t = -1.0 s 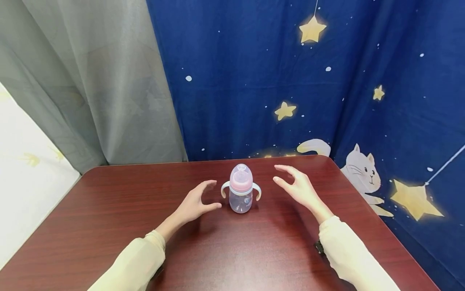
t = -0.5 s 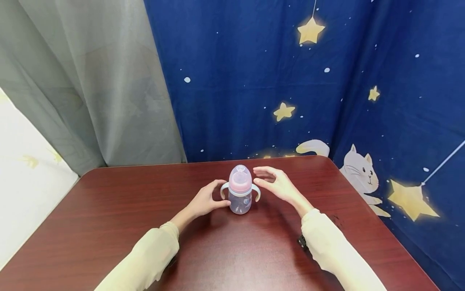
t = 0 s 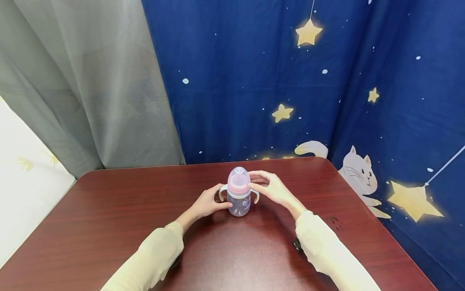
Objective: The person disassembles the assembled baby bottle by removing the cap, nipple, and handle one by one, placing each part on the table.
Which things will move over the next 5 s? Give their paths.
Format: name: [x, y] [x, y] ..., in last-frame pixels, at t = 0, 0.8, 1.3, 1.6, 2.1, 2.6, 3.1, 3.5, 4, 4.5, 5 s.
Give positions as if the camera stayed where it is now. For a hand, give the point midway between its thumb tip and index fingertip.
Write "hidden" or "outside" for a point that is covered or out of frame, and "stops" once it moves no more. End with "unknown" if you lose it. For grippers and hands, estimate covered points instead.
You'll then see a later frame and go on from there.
clear baby bottle with handles: [238, 204] [237, 205] [235, 206] [233, 209] [228, 211] [230, 215] [231, 215] [233, 215] [234, 217] [234, 217] [235, 221]
translucent dome bottle cap: [239, 177] [240, 176] [244, 176] [248, 180] [254, 193] [261, 201] [267, 201] [269, 201] [270, 204] [270, 208] [272, 214]
bottle nipple with pink screw ring: [239, 185] [239, 185] [241, 185] [244, 189] [246, 198] [252, 204] [257, 204] [259, 205] [261, 207] [261, 210] [263, 214]
left hand: [227, 198] [227, 198] [226, 199] [226, 203] [224, 207] [227, 213] [230, 212] [231, 215] [231, 217] [230, 217] [231, 221]
right hand: [244, 181] [244, 180] [247, 180] [250, 185] [251, 196] [252, 204] [258, 202] [261, 203] [262, 205] [261, 209] [256, 216]

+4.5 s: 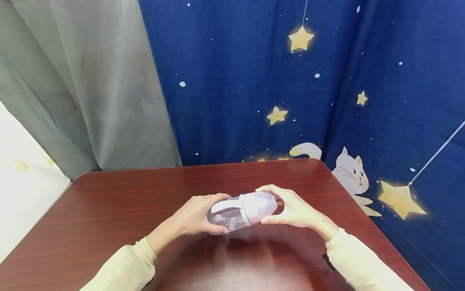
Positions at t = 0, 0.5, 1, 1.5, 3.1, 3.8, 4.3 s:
clear baby bottle with handles: [229, 215] [230, 218] [230, 220] [229, 220] hidden [204, 211] [200, 210]
translucent dome bottle cap: [264, 205] [266, 211] [265, 213] [265, 213] hidden [298, 193] [308, 193]
bottle nipple with pink screw ring: [255, 208] [257, 212] [257, 214] [257, 214] hidden [232, 197] [228, 197]
right hand: [255, 207] [251, 214] stops

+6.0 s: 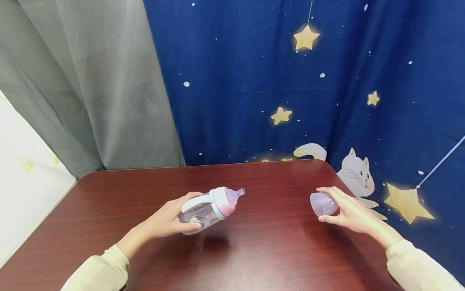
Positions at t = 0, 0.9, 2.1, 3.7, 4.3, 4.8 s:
translucent dome bottle cap: [323, 204] [317, 208] [318, 216] stops
right hand: [315, 206] [313, 213] [312, 220] [308, 219] stops

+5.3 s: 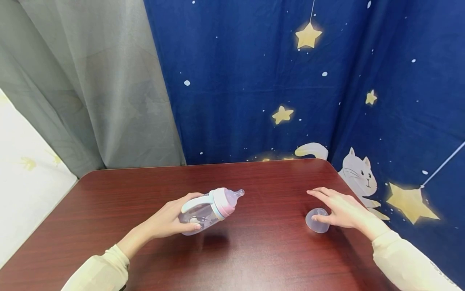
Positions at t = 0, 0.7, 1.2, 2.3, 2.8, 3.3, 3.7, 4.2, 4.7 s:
clear baby bottle with handles: [199, 215] [202, 216] [203, 215] [210, 215] [213, 215] [215, 217] [216, 217] stops
bottle nipple with pink screw ring: [227, 200] [229, 202] [231, 202] [238, 203] [240, 204] [242, 206] [243, 207] [244, 209] [247, 209]
left hand: [198, 213] [201, 214] [203, 213] [209, 213] [212, 214] [213, 215] [215, 217] stops
right hand: [307, 206] [299, 195] [292, 194] [273, 193] [260, 194] [245, 202] [238, 207] [236, 210] [239, 212]

